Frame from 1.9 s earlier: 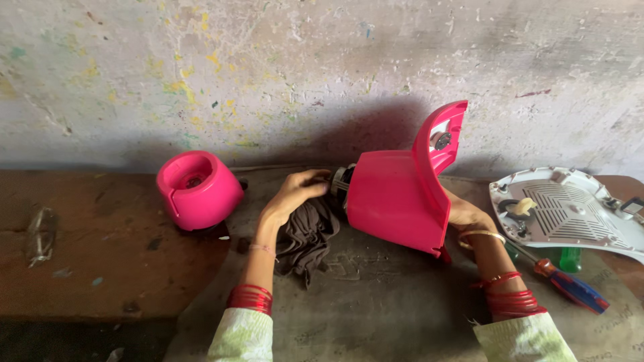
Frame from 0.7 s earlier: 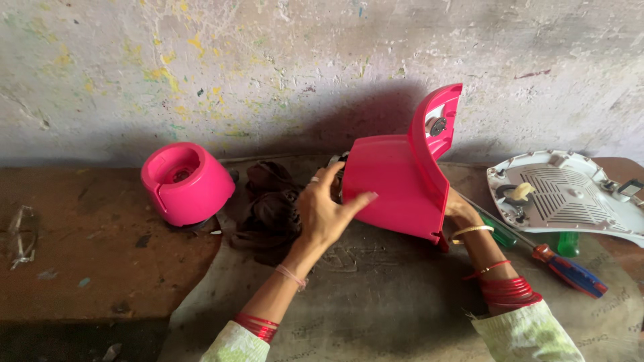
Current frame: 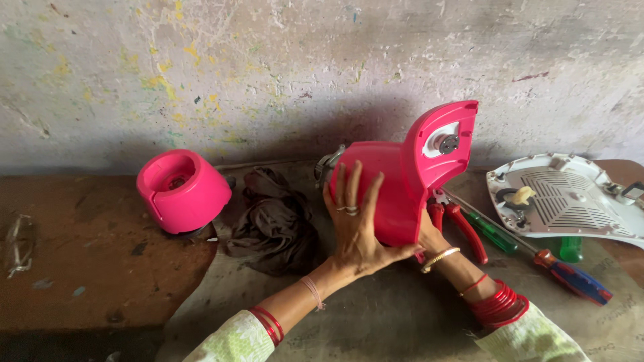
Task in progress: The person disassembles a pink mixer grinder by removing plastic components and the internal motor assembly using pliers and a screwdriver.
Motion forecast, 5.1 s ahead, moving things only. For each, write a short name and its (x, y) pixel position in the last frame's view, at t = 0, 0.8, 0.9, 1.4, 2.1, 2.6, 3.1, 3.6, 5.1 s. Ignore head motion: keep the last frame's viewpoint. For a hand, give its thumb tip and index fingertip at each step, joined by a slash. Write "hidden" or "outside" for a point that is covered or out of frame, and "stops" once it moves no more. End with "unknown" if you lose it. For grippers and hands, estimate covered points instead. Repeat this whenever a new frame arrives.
pink mixer grinder body housing: (394, 189) (392, 184) (392, 184) (400, 185) (398, 182) (398, 183) (395, 178) (416, 170) (406, 183)
grey metal motor assembly: (328, 169) (326, 167) (325, 169) (328, 168) (327, 165) (325, 165) (354, 167) (385, 169) (338, 160)
left hand: (420, 250)/(378, 174) (426, 236)/(376, 173) (424, 236)/(378, 175) (405, 231)/(365, 170) (410, 244)/(367, 168) (405, 231)/(369, 175) (401, 236)/(359, 163) (373, 216)/(335, 149) (338, 178)/(315, 155)
right hand: (395, 193)/(384, 179) (391, 205)/(386, 186) (398, 189)/(386, 180) (379, 187)/(383, 159) (378, 200)/(379, 158) (376, 191)/(382, 163) (377, 186)/(390, 151) (365, 187)/(392, 142) (392, 176)/(381, 165)

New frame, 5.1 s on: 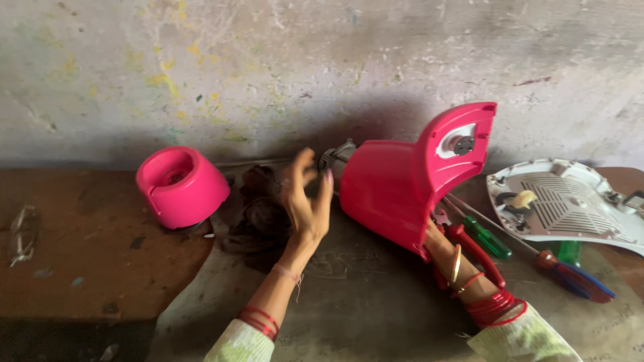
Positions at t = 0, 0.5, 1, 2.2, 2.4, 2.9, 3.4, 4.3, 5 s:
pink mixer grinder body housing: (404, 185) (401, 195) (409, 191) (396, 197) (388, 200) (400, 209) (388, 210) (360, 224) (364, 226)
grey metal motor assembly: (337, 161) (332, 183) (335, 177) (322, 185) (316, 185) (321, 185) (318, 186) (342, 144) (357, 150)
left hand: (332, 179)/(311, 155) (308, 164)/(295, 164) (301, 164)/(321, 161) (289, 168)/(306, 164) (281, 167)/(297, 161) (270, 167)/(291, 159) (265, 170)/(286, 162) (354, 109)/(348, 104) (362, 123)/(354, 114)
right hand: (389, 178)/(380, 167) (392, 178)/(383, 168) (402, 177)/(391, 169) (412, 165)/(396, 163) (436, 163)/(413, 163) (455, 189)/(443, 168) (419, 212)/(420, 181) (409, 236)/(413, 237) (417, 146)/(403, 142)

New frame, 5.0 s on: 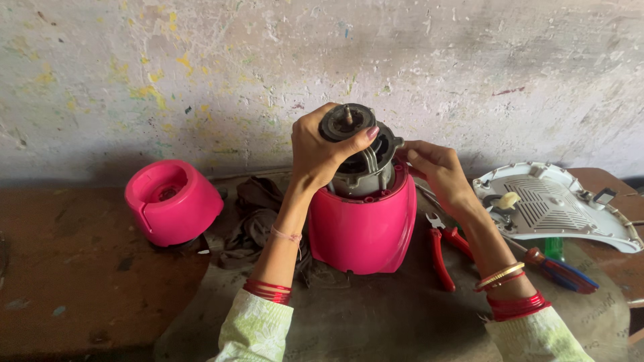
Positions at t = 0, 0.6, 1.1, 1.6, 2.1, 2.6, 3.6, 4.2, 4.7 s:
grey metal motor assembly: (359, 156) (364, 156) (377, 158) (376, 157) (369, 153) (370, 157) (366, 165) (363, 169) (365, 164)
left hand: (371, 130)/(361, 122) (384, 135)/(371, 124) (406, 140)/(383, 131) (405, 141)/(379, 138) (394, 143)/(374, 128) (395, 146)/(376, 119) (381, 170)/(361, 95) (388, 167)/(353, 84) (385, 168)/(350, 84)
right hand: (412, 151)/(397, 148) (384, 198)/(400, 115) (413, 173)/(375, 122) (412, 166)/(372, 123) (406, 173)/(369, 123) (406, 180)/(371, 121) (399, 185)/(355, 133) (391, 195)/(354, 135) (375, 188)/(353, 135)

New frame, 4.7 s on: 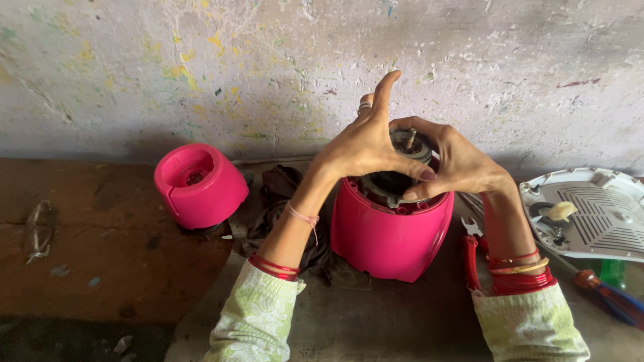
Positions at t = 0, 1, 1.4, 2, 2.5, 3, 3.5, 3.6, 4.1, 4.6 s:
pink mixer grinder body housing: (390, 236) (390, 236) (390, 244) (386, 236) (377, 184) (354, 161) (357, 164) (357, 163) (363, 164) (389, 176)
grey metal motor assembly: (401, 169) (397, 181) (404, 190) (407, 213) (409, 237) (394, 232) (396, 238) (395, 237) (418, 233) (438, 246)
left hand: (424, 176)/(390, 73) (355, 140)/(332, 123) (352, 172)/(363, 183) (355, 169)/(370, 179) (347, 154)/(360, 159) (324, 140)/(330, 147) (333, 145)/(337, 156) (331, 142)/(334, 153) (332, 152)/(325, 163) (366, 168)/(349, 183)
right hand: (410, 199)/(389, 134) (401, 218)/(378, 144) (404, 212)/(395, 149) (407, 242)/(404, 171) (409, 265)/(411, 207) (390, 262)/(402, 218) (386, 264)/(412, 231) (386, 260)/(417, 224) (410, 266)/(441, 203) (429, 277)/(452, 219)

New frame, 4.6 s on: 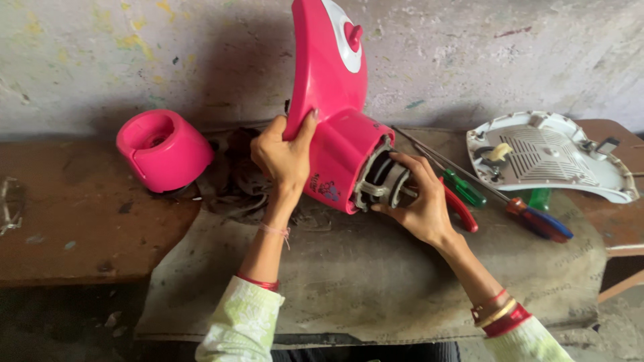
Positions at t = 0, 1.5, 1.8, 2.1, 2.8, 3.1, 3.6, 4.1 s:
pink mixer grinder body housing: (332, 119) (312, 122) (310, 123) (311, 121) (312, 119) (311, 118) (294, 114) (309, 116)
grey metal motor assembly: (382, 181) (355, 186) (352, 184) (354, 181) (355, 182) (355, 181) (338, 181) (353, 183)
left hand: (312, 114)/(299, 130) (288, 122)/(269, 141) (283, 122)/(266, 142) (283, 120)/(265, 141) (287, 121)/(270, 140) (286, 121)/(270, 140) (265, 119)/(253, 135) (280, 125)/(265, 143)
right hand: (377, 209)/(393, 155) (375, 208)/(375, 200) (451, 159)/(448, 151) (470, 150)/(474, 145) (505, 160)/(510, 153) (511, 152)/(510, 144) (433, 141)/(456, 101) (344, 213)/(378, 162)

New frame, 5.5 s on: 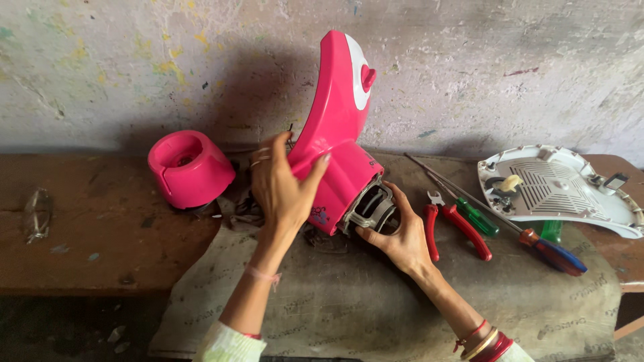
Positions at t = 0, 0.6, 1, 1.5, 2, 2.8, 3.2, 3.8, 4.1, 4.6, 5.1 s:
left hand: (325, 156)/(288, 137) (316, 144)/(295, 155) (320, 146)/(298, 158) (321, 146)/(298, 161) (323, 147)/(301, 163) (325, 148)/(299, 167) (324, 147)/(300, 166) (325, 147)/(302, 164) (324, 147)/(302, 161) (325, 144)/(300, 160) (329, 145)/(304, 160)
right hand: (360, 231)/(385, 182) (367, 237)/(390, 187) (399, 193)/(394, 182) (395, 182)/(385, 185) (394, 179)/(387, 186) (385, 182)/(388, 186) (385, 181)/(385, 186) (390, 178)/(386, 192) (397, 168)/(392, 184) (509, 182)/(511, 174) (487, 169)/(477, 160)

